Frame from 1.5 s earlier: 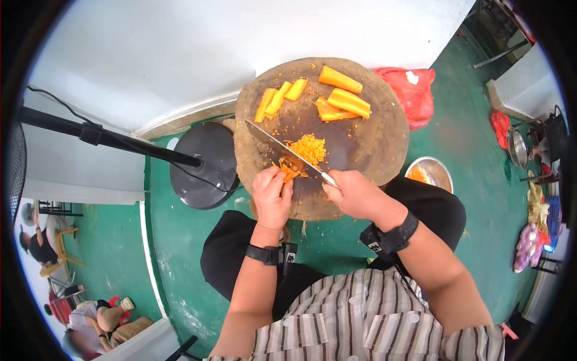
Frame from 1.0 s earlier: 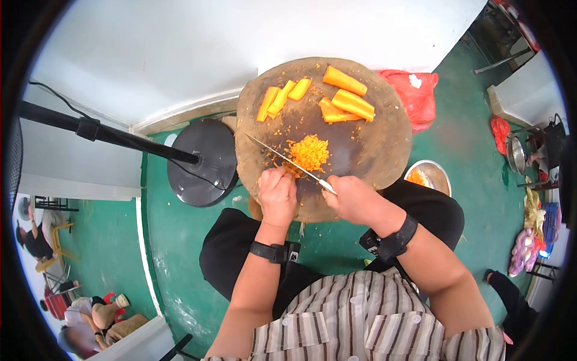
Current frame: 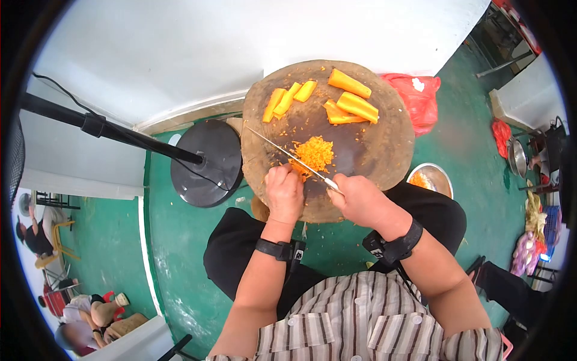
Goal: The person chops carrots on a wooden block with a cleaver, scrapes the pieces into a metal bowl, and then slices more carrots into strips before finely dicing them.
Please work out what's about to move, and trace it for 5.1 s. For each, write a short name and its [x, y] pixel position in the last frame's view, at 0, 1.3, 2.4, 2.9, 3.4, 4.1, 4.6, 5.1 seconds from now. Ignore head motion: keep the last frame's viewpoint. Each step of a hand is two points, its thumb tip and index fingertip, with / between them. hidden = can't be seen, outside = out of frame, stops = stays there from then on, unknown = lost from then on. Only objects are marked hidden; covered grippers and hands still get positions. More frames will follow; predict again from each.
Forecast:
steel cleaver: [290, 155] [280, 163] [279, 158] [278, 158] [282, 159] [285, 154] [307, 152] [310, 149]
right hand: [330, 192]/[340, 191] [319, 193]/[329, 192] [318, 189]/[325, 186] [317, 189]/[326, 186] [319, 194]/[329, 193] [318, 188]/[326, 189] [343, 194]/[350, 197] [346, 192]/[354, 194]

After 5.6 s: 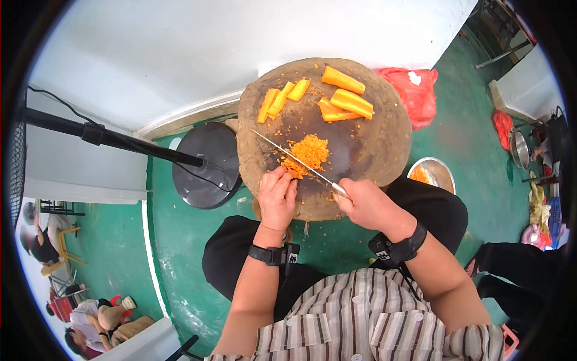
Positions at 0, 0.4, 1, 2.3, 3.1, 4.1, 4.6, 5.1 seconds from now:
steel cleaver: [296, 159] [287, 168] [285, 165] [286, 161] [276, 170] [271, 162] [271, 164] [267, 167]
right hand: [336, 198]/[344, 196] [329, 201]/[338, 198] [322, 196]/[332, 195] [321, 192]/[331, 193] [318, 198]/[328, 197] [308, 190]/[319, 190] [310, 194]/[320, 192] [305, 193]/[315, 191]

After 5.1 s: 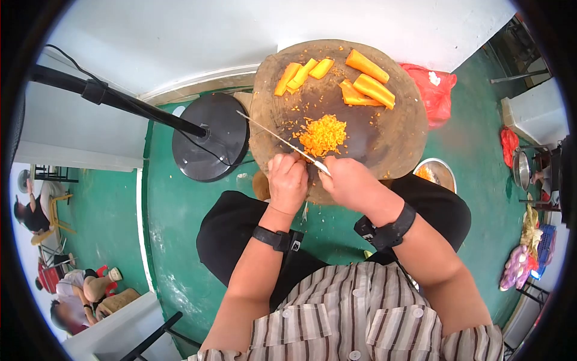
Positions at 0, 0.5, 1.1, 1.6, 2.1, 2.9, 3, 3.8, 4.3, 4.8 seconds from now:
steel cleaver: [282, 141] [297, 136] [290, 136] [288, 135] [283, 142] [291, 142] [288, 145] [287, 147] [286, 154] [317, 122]
left hand: [303, 168]/[304, 164] [304, 170]/[302, 161] [303, 170]/[305, 165] [299, 171]/[299, 165] [299, 169]/[301, 166] [302, 169]/[301, 167] [301, 169]/[300, 167] [287, 169]/[285, 164] [249, 152]/[246, 146] [290, 152]/[286, 142]
right hand: [321, 174]/[330, 173] [334, 173]/[343, 174] [328, 174]/[337, 173] [326, 175]/[335, 175] [323, 179]/[331, 179] [331, 181]/[341, 180] [327, 181]/[336, 179] [325, 185]/[334, 182] [326, 187]/[334, 187] [353, 158]/[360, 158]

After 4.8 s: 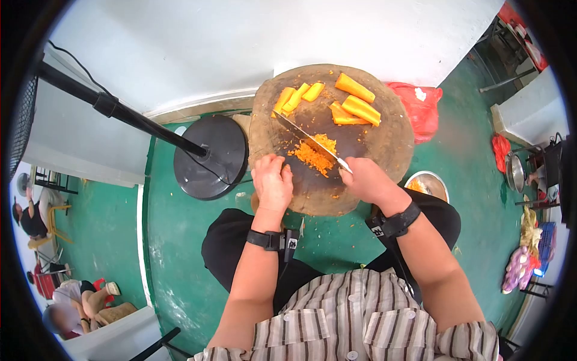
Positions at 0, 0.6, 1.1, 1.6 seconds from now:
steel cleaver: [308, 140] [335, 125] [321, 128] [323, 127]
left hand: [286, 169]/[282, 159] [294, 157]/[291, 148] [302, 145]/[299, 136] [301, 128]/[298, 119]
right hand: [342, 171]/[348, 172] [363, 161]/[371, 161] [357, 159]/[363, 159] [356, 148]/[364, 147]

